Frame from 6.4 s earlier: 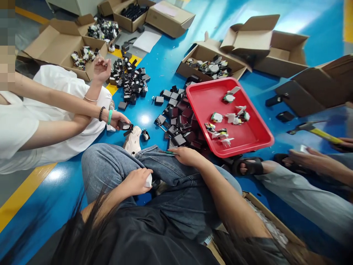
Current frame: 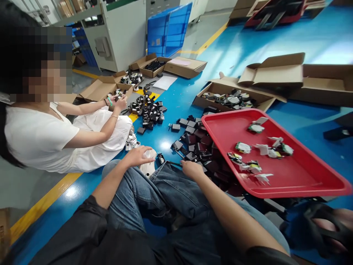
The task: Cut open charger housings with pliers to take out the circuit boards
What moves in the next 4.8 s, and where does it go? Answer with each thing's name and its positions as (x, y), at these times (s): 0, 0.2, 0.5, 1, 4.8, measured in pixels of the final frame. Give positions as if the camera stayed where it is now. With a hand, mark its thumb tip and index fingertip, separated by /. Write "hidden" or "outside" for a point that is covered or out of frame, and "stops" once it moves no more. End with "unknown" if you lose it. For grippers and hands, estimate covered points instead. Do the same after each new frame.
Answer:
green-handled pliers: (176, 165) (177, 171) (179, 166) (182, 159) (163, 173)
white charger housing: (148, 155) (147, 165) (145, 166) (146, 166) hidden
left hand: (153, 160)/(152, 150) (153, 171)/(153, 159) (151, 171)/(150, 160) (150, 173)/(150, 160) (146, 132)/(155, 139)

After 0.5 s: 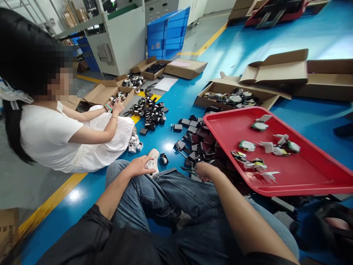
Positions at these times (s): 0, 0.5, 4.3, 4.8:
green-handled pliers: (184, 166) (187, 158) (168, 172) (168, 172)
left hand: (156, 170)/(155, 159) (155, 172)/(154, 159) (150, 131)/(159, 138) (144, 157)/(143, 155)

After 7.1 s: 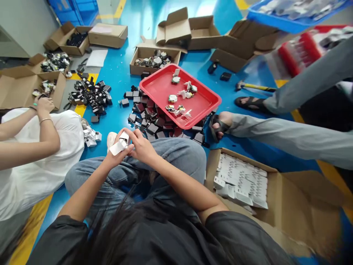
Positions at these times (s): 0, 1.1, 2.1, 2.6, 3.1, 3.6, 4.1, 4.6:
green-handled pliers: hidden hidden (138, 131) (133, 118) (129, 138) (129, 138) (129, 142) (127, 141)
white charger housing: (119, 146) (117, 139) (102, 134) (108, 138) (111, 141) (112, 142) (117, 145) (113, 145)
circuit board with white plug: (124, 138) (112, 131) (98, 126) (108, 127) (114, 132) (115, 133) (118, 137) (115, 138)
left hand: (132, 145)/(127, 129) (125, 141)/(116, 131) (107, 134)/(101, 129) (114, 141)/(107, 133) (120, 145)/(111, 136) (119, 146)/(110, 137) (122, 150)/(115, 140) (119, 150)/(113, 141)
right hand: (127, 148)/(124, 129) (120, 144)/(120, 133) (136, 128)/(137, 129) (138, 130)/(138, 126) (137, 138)/(126, 128) (136, 139)/(125, 131) (134, 140)/(125, 133) (134, 140)/(125, 135)

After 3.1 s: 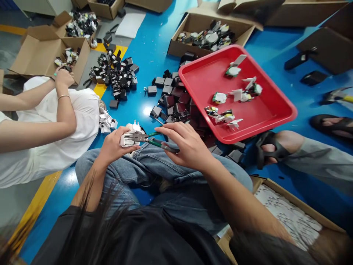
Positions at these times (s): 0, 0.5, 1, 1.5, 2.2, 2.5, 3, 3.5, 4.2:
green-handled pliers: (153, 140) (152, 139) (150, 143) (146, 141) (147, 139) (149, 136) (145, 139) (146, 143) (142, 154)
left hand: (140, 147)/(131, 132) (139, 146)/(130, 132) (140, 150)/(134, 136) (137, 149)/(131, 136) (136, 145)/(131, 131) (134, 142)/(128, 128) (137, 146)/(131, 132) (136, 150)/(133, 138) unknown
right hand: (166, 145)/(155, 130) (163, 145)/(152, 131) (158, 144)/(149, 132) (158, 143)/(148, 134) (156, 143)/(149, 131) (158, 140)/(151, 127) (161, 140)/(147, 131) (157, 142)/(154, 137) (155, 152)/(147, 147)

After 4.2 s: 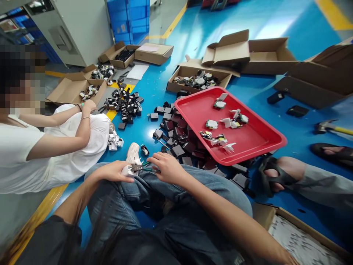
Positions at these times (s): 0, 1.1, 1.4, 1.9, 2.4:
green-handled pliers: (145, 168) (140, 209) (142, 212) (140, 256) (142, 257)
white charger housing: hidden (117, 221) (119, 225) outside (117, 263)
circuit board with white plug: hidden (132, 204) (132, 207) (131, 237) (135, 240)
right hand: (156, 167)/(149, 162) (157, 205)/(154, 203) (158, 207)/(155, 205) (174, 256)/(156, 255) (176, 256)/(153, 249)

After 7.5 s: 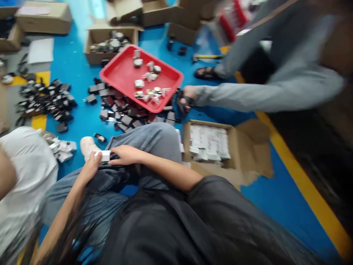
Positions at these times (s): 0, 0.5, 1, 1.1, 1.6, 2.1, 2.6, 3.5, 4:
green-handled pliers: (114, 156) (113, 155) (112, 154) (114, 154) (114, 154) (109, 158) (105, 161) (90, 136) (90, 137)
white charger housing: (103, 156) (170, 150) (237, 164) (236, 164) (230, 165) (230, 165) hidden hidden hidden
white charger housing: hidden hidden hidden hidden (176, 128) (142, 114) (61, 151) (88, 154) (91, 153)
right hand: (109, 165)/(111, 157) (168, 160)/(167, 137) (233, 156)/(234, 153) (217, 153)/(217, 147) (178, 132)/(179, 126) (143, 120)/(145, 111) (112, 162)/(110, 159) (89, 138)/(93, 143) (88, 147)/(93, 143)

